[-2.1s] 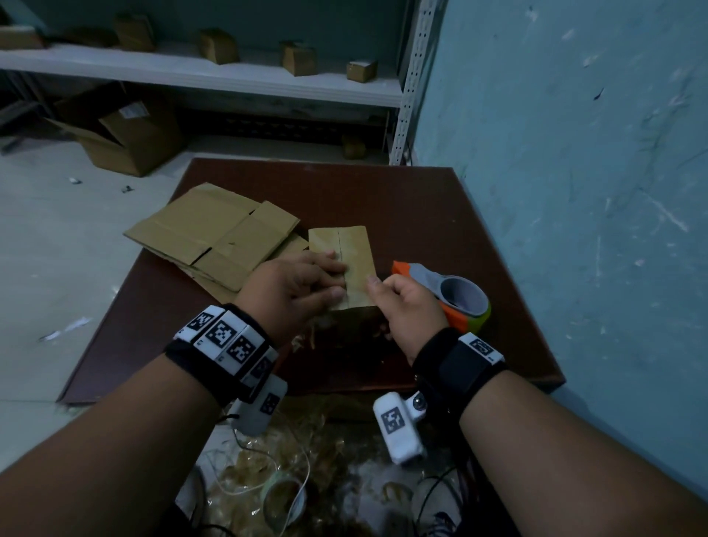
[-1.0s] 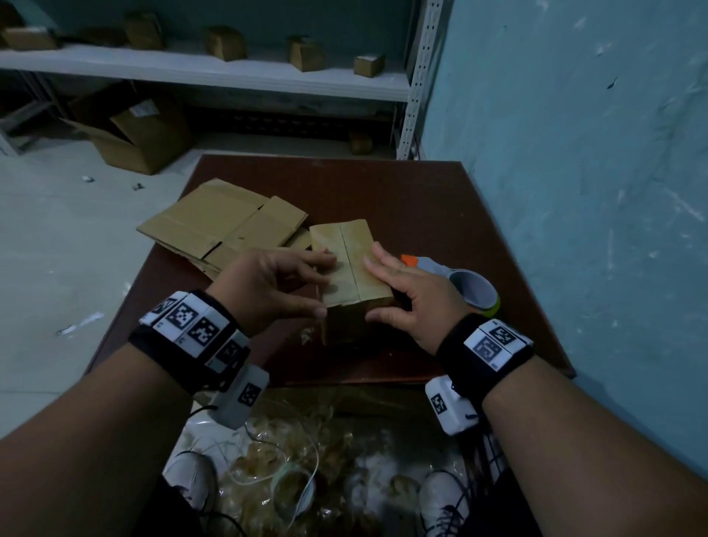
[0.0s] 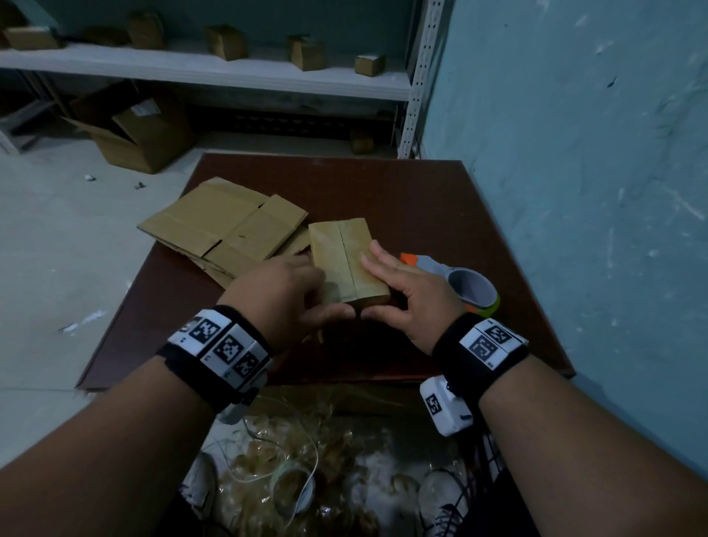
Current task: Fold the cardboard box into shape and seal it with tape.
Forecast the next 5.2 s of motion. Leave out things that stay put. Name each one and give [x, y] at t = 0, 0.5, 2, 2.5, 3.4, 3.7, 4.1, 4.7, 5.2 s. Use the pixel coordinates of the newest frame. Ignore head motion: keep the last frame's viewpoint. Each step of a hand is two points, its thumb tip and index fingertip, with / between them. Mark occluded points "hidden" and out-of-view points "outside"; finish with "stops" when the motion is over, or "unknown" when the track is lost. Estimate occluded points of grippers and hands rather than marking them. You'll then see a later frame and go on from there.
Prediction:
small cardboard box: [348, 275] [362, 276] [351, 268] [358, 290] [358, 270] [358, 271] [356, 272] [355, 280] [355, 280]
orange tape dispenser: [459, 287] [459, 287] [459, 287] [459, 287] [432, 277] [430, 277] [444, 242] [435, 264] [422, 275]
left hand: [353, 312]/[320, 295] [359, 316]/[349, 253] [333, 255]/[331, 225] [388, 320]/[345, 271] [359, 303]/[357, 265] [381, 305]/[353, 279] [383, 305]/[348, 279] [349, 251]/[356, 230] [351, 272]/[357, 269]
right hand: [364, 312]/[361, 252] [429, 233]/[398, 233] [387, 251]/[394, 238] [372, 271]/[381, 260] [415, 298]/[442, 270] [418, 293]/[442, 264] [436, 251]/[455, 216] [426, 285]/[417, 224] [419, 299]/[406, 238]

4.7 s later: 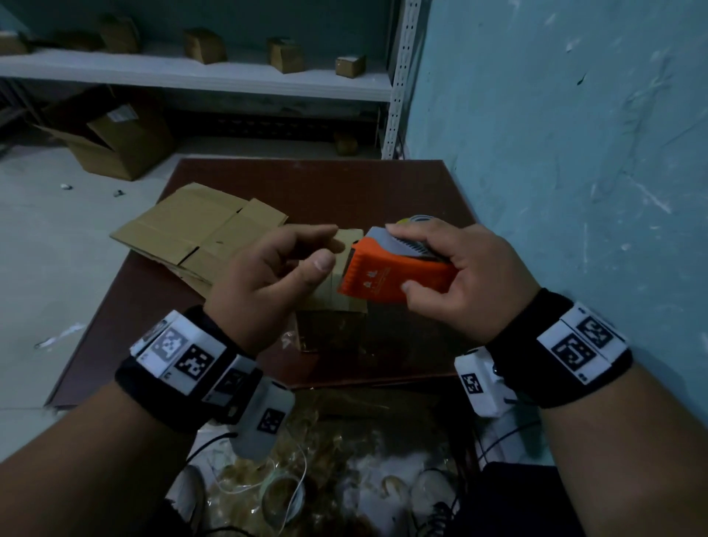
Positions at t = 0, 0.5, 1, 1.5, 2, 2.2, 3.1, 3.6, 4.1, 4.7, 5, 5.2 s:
orange tape dispenser: [403, 266] [390, 278] [402, 282] [424, 300] [411, 308] [404, 304] [416, 299] [426, 299] [417, 278] [423, 292] stops
left hand: [321, 255]/[330, 233] [326, 276]/[331, 273] [301, 263]/[307, 265] [287, 301]/[275, 294] [297, 298]/[278, 286] [294, 294]/[256, 241] [335, 304]/[323, 248] [339, 304]/[324, 253] [341, 302]/[324, 249] [310, 253]/[289, 262] [341, 273]/[313, 276] [326, 275]/[315, 277]
right hand: [402, 286]/[392, 225] [395, 301]/[381, 239] [399, 290]/[396, 237] [423, 316]/[416, 259] [403, 323]/[408, 272] [397, 319]/[404, 270] [409, 314]/[410, 267] [411, 307]/[424, 265] [406, 286]/[427, 264] [370, 255]/[383, 292] [347, 273]/[365, 303] [350, 270]/[362, 301]

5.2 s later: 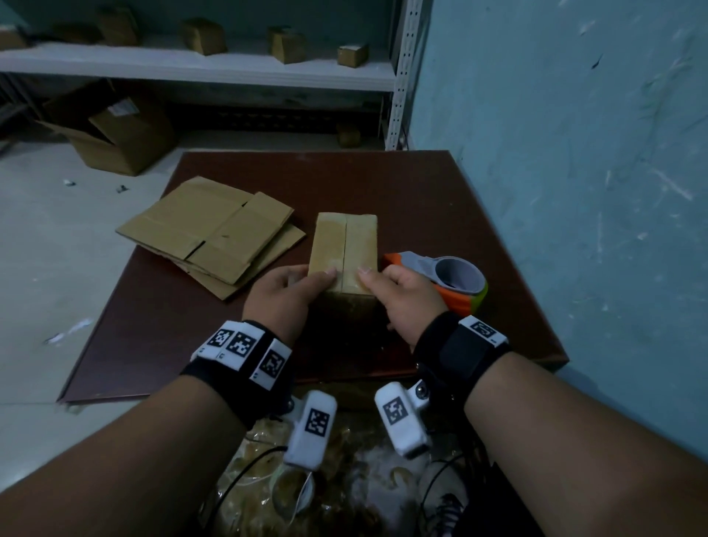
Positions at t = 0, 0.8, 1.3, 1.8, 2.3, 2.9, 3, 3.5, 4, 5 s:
small cardboard box: [344, 269] [345, 269] [341, 274] [339, 274] [339, 272] [339, 266] [339, 265] [318, 247] [318, 222] [468, 180]
left hand: [335, 268]/[323, 271] [298, 278]/[309, 280] [289, 285]/[311, 285] [302, 290]/[312, 286] [322, 303]/[310, 282] [317, 292]/[313, 277] [308, 288]/[310, 277] [295, 249]/[292, 263] [268, 228]/[291, 244] [471, 186]/[455, 206]
right hand: [359, 263]/[371, 295] [389, 263]/[371, 280] [379, 276]/[367, 290] [359, 294]/[366, 286] [342, 303]/[367, 289] [341, 299]/[365, 284] [348, 294]/[364, 284] [324, 305]/[339, 277] [355, 273]/[375, 235] [488, 209]/[484, 238]

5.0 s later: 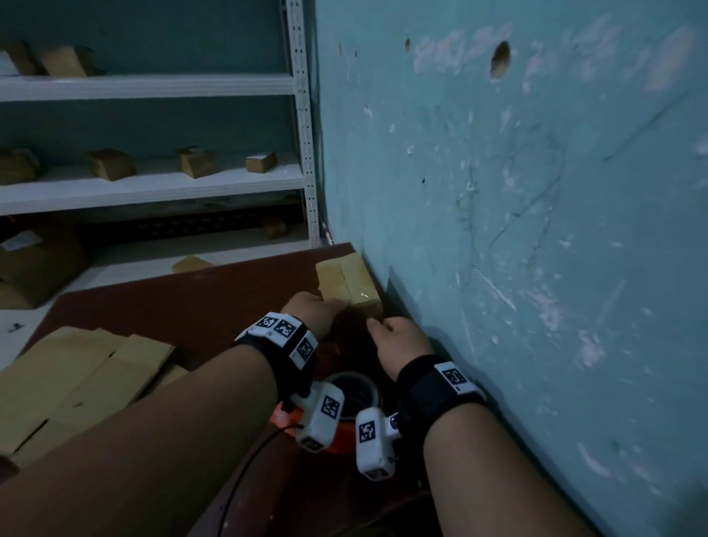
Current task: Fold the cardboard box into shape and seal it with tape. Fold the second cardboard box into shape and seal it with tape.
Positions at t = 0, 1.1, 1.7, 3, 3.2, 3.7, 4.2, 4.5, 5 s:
small cardboard box: [348, 288] [364, 307] stops
larger folding cardboard box: [72, 387] [72, 387] [77, 390] [161, 368] [204, 378] [200, 400] [211, 422] [207, 424] [208, 431]
left hand: [349, 296]/[341, 316] [6, 436]/[37, 439] outside [53, 406]/[21, 399] [72, 396]/[82, 411] [77, 436]/[85, 396] outside/[94, 396] [24, 413]/[98, 408] [53, 421]/[73, 404]
right hand: [371, 316]/[374, 345] [189, 395]/[206, 369] [138, 369]/[124, 394] [219, 419]/[225, 394] [245, 400]/[243, 380] [241, 365]/[231, 365] [237, 368]/[245, 370] [229, 369]/[235, 372] [239, 365]/[239, 392]

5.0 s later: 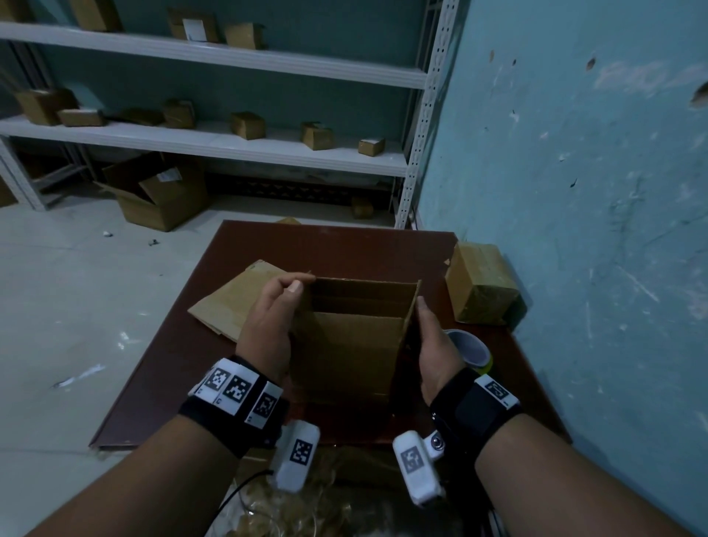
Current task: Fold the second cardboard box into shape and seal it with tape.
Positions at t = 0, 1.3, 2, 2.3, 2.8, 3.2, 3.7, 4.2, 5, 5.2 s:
larger folding cardboard box: [350, 341] [344, 349] [347, 347] [346, 348] [344, 350] [342, 355] stops
orange tape dispenser: [469, 351] [469, 351] [469, 351] [469, 351] [469, 351] [469, 351] [469, 351] [469, 351] [423, 339] [422, 340]
left hand: [303, 288]/[316, 281] [321, 309]/[315, 252] [314, 319]/[322, 292] [315, 318]/[321, 286] [318, 318]/[323, 295] [303, 277]/[331, 295] [336, 304]/[327, 313] [335, 316]/[325, 298] [342, 312]/[323, 296] [342, 312]/[323, 295]
right hand: [413, 290]/[386, 316] [371, 331]/[370, 317] [377, 327]/[374, 317] [385, 314]/[384, 304] [400, 306]/[383, 283] [399, 301]/[374, 301] [388, 302]/[369, 303] [377, 318]/[373, 294] [414, 353]/[415, 308] [413, 357]/[416, 327]

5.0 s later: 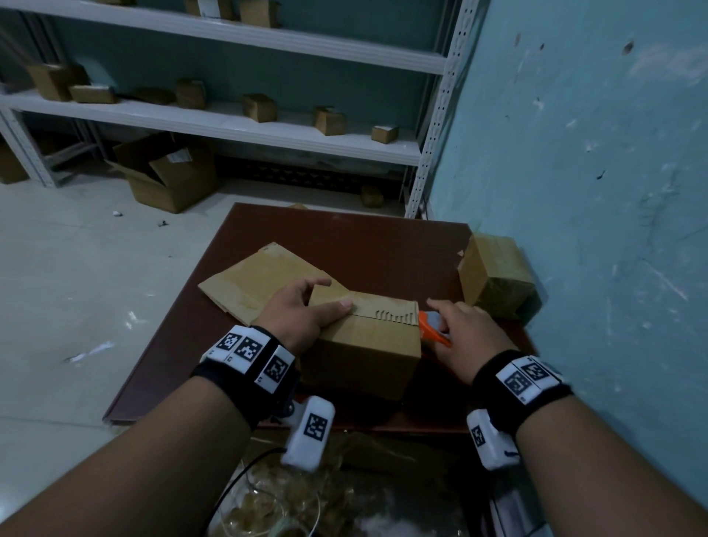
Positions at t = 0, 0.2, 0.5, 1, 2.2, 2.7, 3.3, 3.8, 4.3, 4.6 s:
larger folding cardboard box: [361, 341] [361, 342] [360, 342] [361, 342] [358, 347] [358, 354] [355, 376] [356, 377] [358, 377] [362, 377]
orange tape dispenser: [437, 329] [436, 330] [439, 330] [440, 333] [373, 293] [361, 302] [329, 314] [327, 312] [328, 315] [342, 317]
left hand: [358, 298]/[338, 281] [358, 298]/[338, 280] [351, 301]/[335, 284] [356, 300]/[337, 282] [315, 253]/[339, 288] [320, 282]/[323, 305] [294, 324]/[292, 342] [300, 328]/[314, 328] [342, 337]/[333, 310] [343, 336]/[339, 308]
right hand: [427, 343]/[429, 298] [425, 347]/[429, 318] [429, 348]/[441, 315] [437, 353]/[446, 313] [359, 257]/[372, 276] [348, 269]/[367, 284] [317, 283]/[345, 298] [317, 283]/[342, 296] [316, 286]/[341, 296] [325, 289]/[351, 298]

